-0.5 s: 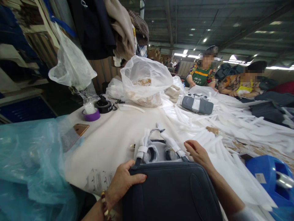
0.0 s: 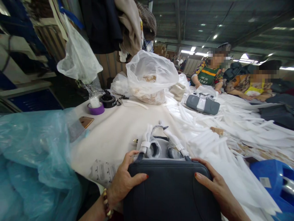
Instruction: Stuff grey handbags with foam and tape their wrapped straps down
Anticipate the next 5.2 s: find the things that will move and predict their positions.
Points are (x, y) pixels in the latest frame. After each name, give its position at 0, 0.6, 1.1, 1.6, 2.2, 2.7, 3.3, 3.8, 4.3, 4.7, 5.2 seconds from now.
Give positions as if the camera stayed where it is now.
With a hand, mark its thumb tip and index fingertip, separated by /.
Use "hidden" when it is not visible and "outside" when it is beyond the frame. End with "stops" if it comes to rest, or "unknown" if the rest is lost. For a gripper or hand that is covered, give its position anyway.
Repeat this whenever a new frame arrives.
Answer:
left hand: (145, 173)/(138, 154) (148, 179)/(145, 166) (151, 166)/(146, 173) (149, 153)/(140, 148) (148, 142)/(144, 138) unknown
right hand: (195, 170)/(192, 160) (195, 174)/(192, 163) (192, 171)/(190, 166) (188, 166)/(187, 166) (189, 166)/(187, 167) (189, 167)/(186, 166) (189, 168)/(187, 167) (190, 169)/(188, 168) (192, 171)/(188, 170) (191, 171)/(189, 170) (186, 167)/(186, 168)

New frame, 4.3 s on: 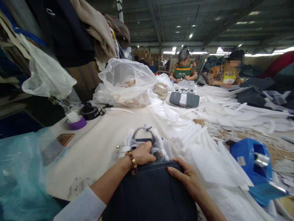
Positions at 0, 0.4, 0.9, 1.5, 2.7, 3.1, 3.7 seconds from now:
grey handbag with wrapped straps: (151, 192) (150, 191) (149, 188) (150, 191) (147, 160) (145, 163) (143, 166)
left hand: (154, 159)/(152, 153) (155, 143)/(154, 144) (156, 144)/(154, 144) (145, 153)/(150, 145) (149, 140)/(150, 142) unknown
right hand: (168, 167)/(168, 167) (168, 168)/(169, 166) (165, 165)/(167, 166) (165, 165)/(166, 167) (160, 170)/(164, 164) (236, 189)/(233, 185) outside

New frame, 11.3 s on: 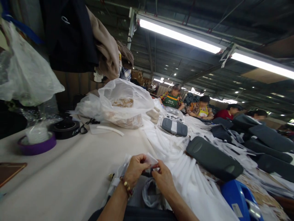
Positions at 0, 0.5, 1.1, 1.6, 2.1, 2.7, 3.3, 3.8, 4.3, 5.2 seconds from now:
grey handbag with wrapped straps: (137, 215) (137, 215) (137, 215) (137, 215) (137, 215) outside outside outside outside outside
translucent white wrapping strip: (151, 161) (145, 156) (142, 160) (137, 213) (141, 220) outside outside outside outside outside
left hand: (150, 165)/(151, 164) (144, 159)/(143, 154) (136, 155)/(138, 151) (139, 149)/(140, 153) (143, 176)/(144, 174) outside outside outside outside outside
right hand: (156, 174)/(151, 164) (145, 160)/(143, 164) (145, 160)/(144, 163) outside outside outside outside outside outside outside

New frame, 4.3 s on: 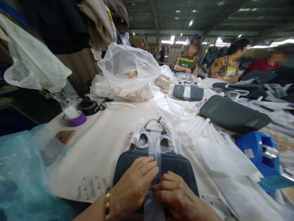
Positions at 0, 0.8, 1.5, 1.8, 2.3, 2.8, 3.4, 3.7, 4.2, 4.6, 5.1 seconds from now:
grey handbag with wrapped straps: (155, 177) (162, 191) (170, 189) (170, 180) (169, 172) (169, 166) (167, 185) (165, 192) (159, 189) (158, 184) (157, 182)
translucent white wrapping strip: (154, 178) (154, 174) (155, 166) (154, 158) (150, 152) (163, 220) (156, 194) (158, 196) (156, 191) (155, 190) (157, 189)
left hand: (148, 179)/(159, 173) (155, 207)/(160, 179) (144, 194)/(162, 176) (142, 185)/(158, 167) (145, 174)/(156, 157) (151, 168)/(155, 153) (150, 191)/(157, 170) (154, 201)/(159, 179) (140, 215)/(158, 188) (147, 196)/(157, 188) (149, 202)/(157, 194)
right hand: (156, 200)/(153, 204) (188, 186)/(188, 164) (197, 197)/(191, 187) (185, 189)/(183, 182) (176, 195)/(174, 198) (166, 211)/(165, 193) outside outside outside outside/(159, 218) (169, 219)/(159, 211)

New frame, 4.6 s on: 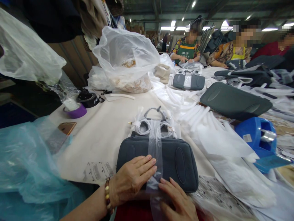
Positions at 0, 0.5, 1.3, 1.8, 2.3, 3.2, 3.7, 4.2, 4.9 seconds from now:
translucent white wrapping strip: (155, 172) (157, 171) (157, 171) (157, 171) (156, 174) (154, 187) (155, 189) (156, 185) (156, 167)
left hand: (148, 176)/(158, 170) (150, 181)/(158, 174) (149, 190)/(158, 181) (157, 159)/(161, 144) (155, 181)/(160, 149) (157, 186)/(159, 148) (158, 188)/(162, 150) (158, 190)/(162, 150) (151, 167)/(161, 146)
right hand: (169, 199)/(159, 195) (168, 195)/(160, 189) (165, 198)/(158, 196) (166, 198)/(159, 194) (167, 197)/(161, 204) outside outside (163, 218)/(155, 220) (162, 156)/(160, 167)

